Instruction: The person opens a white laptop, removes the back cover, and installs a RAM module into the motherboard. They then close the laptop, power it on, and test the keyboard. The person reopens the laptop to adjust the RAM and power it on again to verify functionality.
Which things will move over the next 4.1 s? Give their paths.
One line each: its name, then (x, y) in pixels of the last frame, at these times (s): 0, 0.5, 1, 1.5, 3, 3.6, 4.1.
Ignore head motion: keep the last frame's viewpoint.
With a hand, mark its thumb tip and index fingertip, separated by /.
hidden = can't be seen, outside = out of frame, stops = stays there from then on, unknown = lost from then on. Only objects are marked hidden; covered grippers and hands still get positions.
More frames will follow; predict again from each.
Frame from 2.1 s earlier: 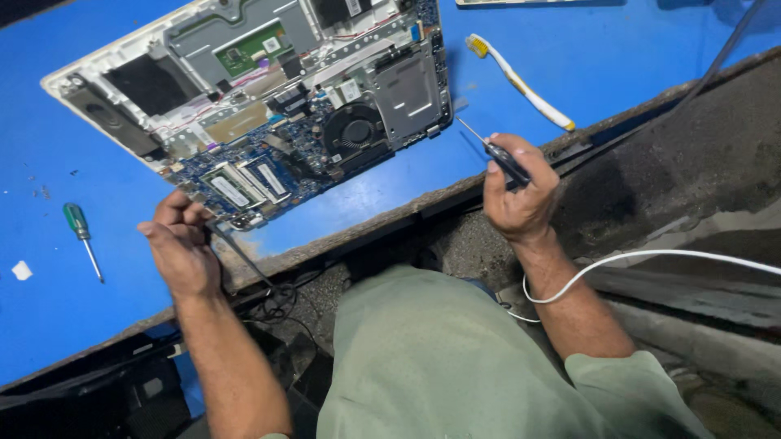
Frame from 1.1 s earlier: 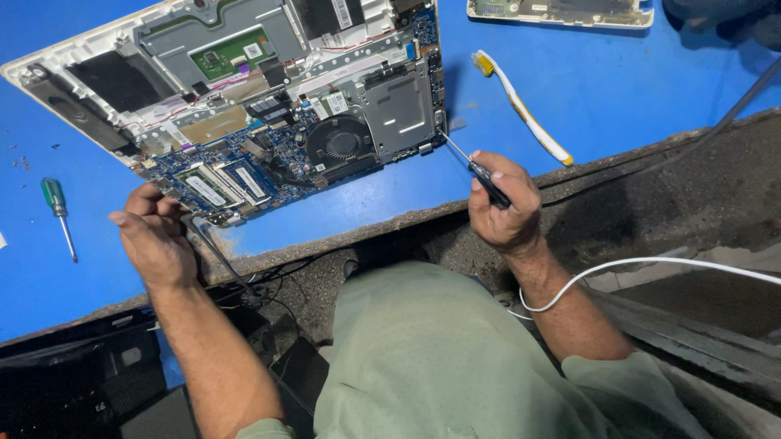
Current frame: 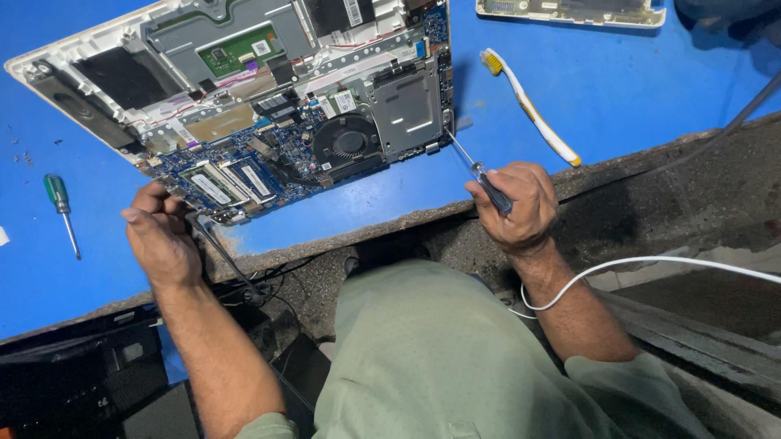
white laptop: (261, 106) (261, 105) (265, 105) (273, 108) (290, 117) (265, 117) (234, 133)
dark blue-handled screwdriver: (481, 176) (480, 178) (480, 177) (480, 176) (598, 101) (568, 112) hidden
left hand: (120, 217)/(170, 188) (119, 218)/(168, 185) (120, 216)/(172, 188) (124, 220)/(175, 189) (126, 236)/(172, 200) (1, 186)/(90, 129) (24, 304)/(79, 197)
right hand: (462, 185)/(495, 177) (459, 188)/(494, 177) (458, 190)/(494, 177) (461, 183)/(494, 174) (597, 111)/(596, 102) (478, 1)/outside (482, 66)/(457, 48)

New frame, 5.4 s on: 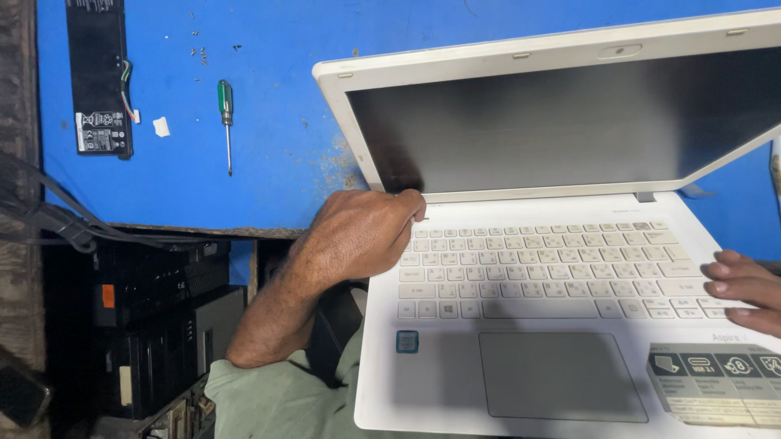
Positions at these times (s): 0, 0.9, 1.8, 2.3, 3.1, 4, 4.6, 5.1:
white laptop: (543, 232) (543, 234) (538, 232) (544, 229) (545, 232) (544, 258) (541, 259) (540, 239)
left hand: (403, 218)/(410, 214) (402, 221)/(411, 219) (434, 311)/(481, 213) (436, 305)/(479, 214) (439, 305)/(481, 207) (450, 306)/(481, 207) (455, 302)/(486, 224) (451, 311)/(483, 210)
right hand: (700, 345)/(732, 310) (700, 343)/(725, 313) (706, 328)/(725, 309) (702, 326)/(723, 301) (712, 362)/(721, 311) (725, 341)/(722, 296) (739, 212)/(728, 193) (748, 166)/(713, 168)

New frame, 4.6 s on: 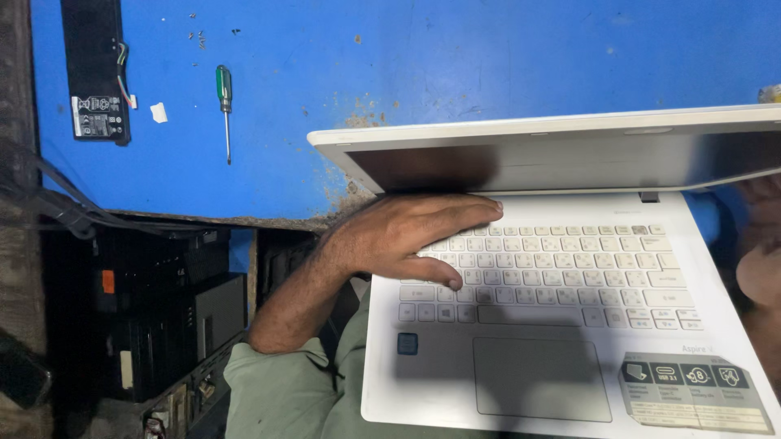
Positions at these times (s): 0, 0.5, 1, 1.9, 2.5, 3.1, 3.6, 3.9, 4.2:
white laptop: (545, 248) (545, 227) (538, 219) (536, 211) (539, 208) (541, 214) (547, 213) stops
left hand: (458, 289)/(491, 211) (454, 298)/(489, 197) (474, 259)/(501, 226) (470, 261)/(500, 221) (474, 260)/(501, 215) (488, 265)/(510, 211) stops
right hand: (751, 203)/(740, 183) (762, 156)/(725, 157) (744, 135)/(694, 142) (755, 155)/(691, 144) (763, 164)/(698, 165) (765, 165)/(704, 166) (767, 165)/(709, 169) (762, 159)/(707, 178) (762, 164)/(706, 171)

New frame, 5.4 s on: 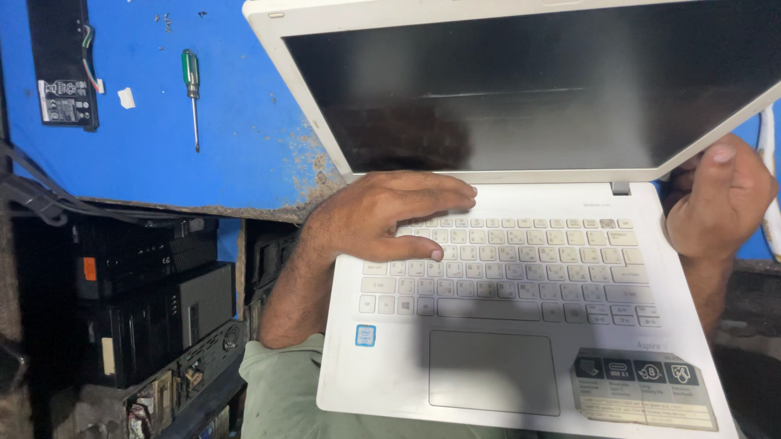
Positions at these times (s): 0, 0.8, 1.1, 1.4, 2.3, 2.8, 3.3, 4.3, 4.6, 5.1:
left hand: (441, 262)/(466, 205) (441, 260)/(466, 204) (441, 262)/(466, 203) (442, 262)/(467, 204) (442, 261)/(467, 204) (443, 261)/(466, 204) (442, 261)/(467, 205) (442, 263)/(466, 205) (442, 263)/(465, 206) (384, 209)/(412, 188)
right hand: (720, 153)/(670, 152) (717, 156)/(667, 144) (719, 152)/(670, 150) (719, 155)/(669, 147) (718, 155)/(669, 163) (720, 153)/(670, 161) (717, 156)/(667, 155) (716, 155)/(668, 151) (715, 154)/(668, 153) (733, 153)/(678, 137)

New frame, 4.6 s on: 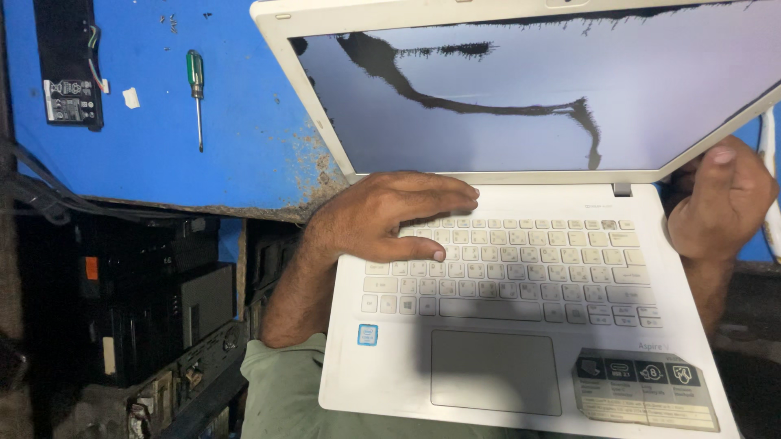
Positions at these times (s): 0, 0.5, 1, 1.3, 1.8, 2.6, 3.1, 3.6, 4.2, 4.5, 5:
left hand: (444, 262)/(467, 205) (387, 208)/(415, 187) (385, 211)/(416, 203) (389, 215)/(421, 207) (388, 214)/(422, 206) (390, 213)/(422, 206) stops
right hand: (716, 154)/(670, 154) (734, 153)/(679, 137) (714, 151)/(660, 134) (712, 152)/(664, 134) (714, 151)/(661, 140) (714, 150)/(667, 139) (713, 150)/(663, 141) (687, 146)/(647, 135) (669, 148)/(638, 134) (678, 152)/(649, 137) (671, 157)/(648, 138)

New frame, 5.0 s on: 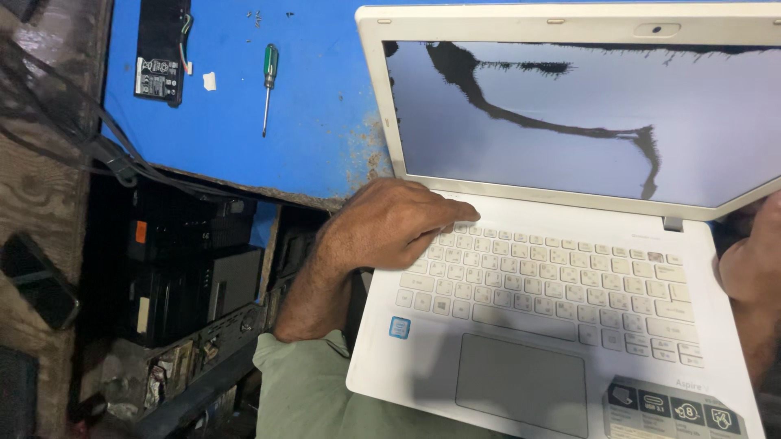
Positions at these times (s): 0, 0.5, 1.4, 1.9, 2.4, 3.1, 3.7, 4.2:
left hand: (441, 221)/(470, 212) (390, 290)/(444, 295) (399, 304)/(457, 314) (401, 297)/(460, 312) (401, 299)/(460, 312) (400, 300)/(459, 312) (355, 376)/(415, 322) (334, 397)/(393, 334)
right hand: (737, 201)/(713, 179) (730, 203)/(712, 182) (773, 288)/(730, 273) (730, 291)/(702, 265) (721, 291)/(698, 262) (716, 292)/(695, 265) outside/(745, 324) outside

